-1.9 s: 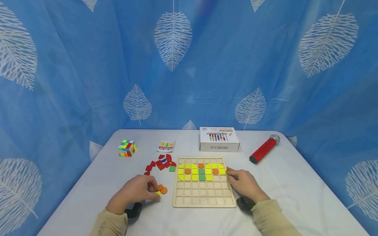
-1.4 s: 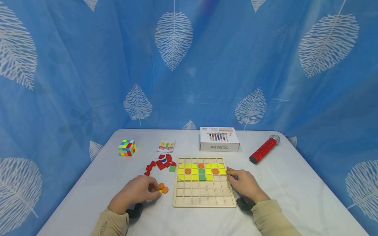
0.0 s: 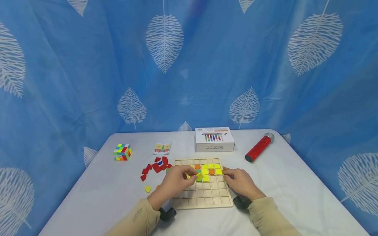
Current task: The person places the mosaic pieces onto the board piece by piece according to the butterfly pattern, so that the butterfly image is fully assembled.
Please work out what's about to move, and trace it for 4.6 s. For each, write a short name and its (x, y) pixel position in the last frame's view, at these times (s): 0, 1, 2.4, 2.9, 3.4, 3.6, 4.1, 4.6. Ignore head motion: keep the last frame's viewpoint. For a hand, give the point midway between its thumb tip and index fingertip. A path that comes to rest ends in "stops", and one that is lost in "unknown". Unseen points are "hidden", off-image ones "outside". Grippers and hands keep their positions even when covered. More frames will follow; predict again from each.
yellow square tile: (199, 175) (214, 180) stops
yellow quarter-circle tile: (148, 189) (148, 189) (148, 189) (150, 187) (152, 185) (155, 182) (161, 176) (168, 170)
left hand: (198, 178) (214, 183) (213, 183) (162, 182) (152, 188) (155, 184) (159, 176) (169, 171)

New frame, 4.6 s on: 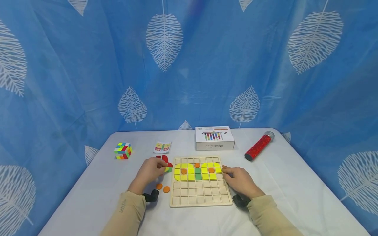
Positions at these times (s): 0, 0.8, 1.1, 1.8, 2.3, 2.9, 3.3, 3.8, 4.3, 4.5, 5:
yellow quarter-circle tile: (167, 168) (207, 171) (216, 174) (219, 176) stops
red quarter-circle tile: (144, 176) (144, 176) (144, 176) (144, 176) (144, 176) (144, 176) (144, 176) (144, 176) (143, 173) (143, 174) (162, 174)
left hand: (168, 169) (208, 174) (217, 174) (220, 176) (221, 178) (221, 177) (209, 173) (146, 163) (145, 175) (145, 177) (162, 175)

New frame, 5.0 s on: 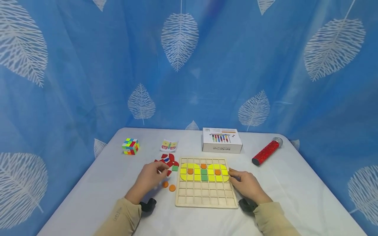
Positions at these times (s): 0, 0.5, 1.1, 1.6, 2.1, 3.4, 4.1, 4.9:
red quarter-circle tile: (169, 172) (183, 184) stops
red square tile: (152, 166) (152, 166) (152, 166) (152, 166) (152, 166) (190, 184) stops
left hand: (169, 173) (184, 184) (185, 187) (154, 167) (152, 169) (191, 188) (187, 181) (168, 171)

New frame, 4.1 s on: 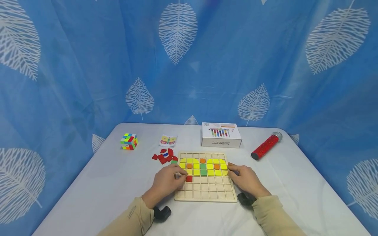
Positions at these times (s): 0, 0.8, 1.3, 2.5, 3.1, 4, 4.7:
red square tile: (162, 159) (163, 163) (164, 164) (197, 179) stops
left hand: (186, 177) (167, 166) (164, 168) (198, 179) (196, 179) (175, 166) (175, 170)

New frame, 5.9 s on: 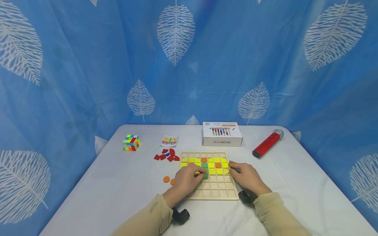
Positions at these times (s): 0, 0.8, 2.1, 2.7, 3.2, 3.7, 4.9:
red square tile: (162, 157) (162, 157) (163, 157) (164, 160) (199, 171) (213, 178) (213, 179)
left hand: (208, 175) (207, 181) (166, 159) (167, 162) (200, 169) (215, 177) (193, 161)

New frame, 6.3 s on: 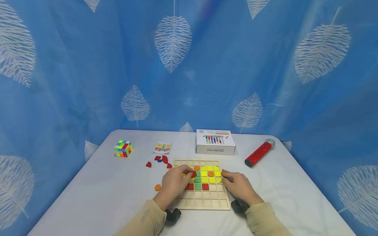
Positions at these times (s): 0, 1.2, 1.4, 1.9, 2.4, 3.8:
red square tile: (193, 174) (213, 187) (213, 186) (213, 186) (213, 186) hidden
red quarter-circle tile: (169, 166) (169, 166) (169, 166) (169, 165) (168, 166) (218, 186)
left hand: (194, 174) (214, 187) (209, 179) (171, 165) (171, 168) (220, 188)

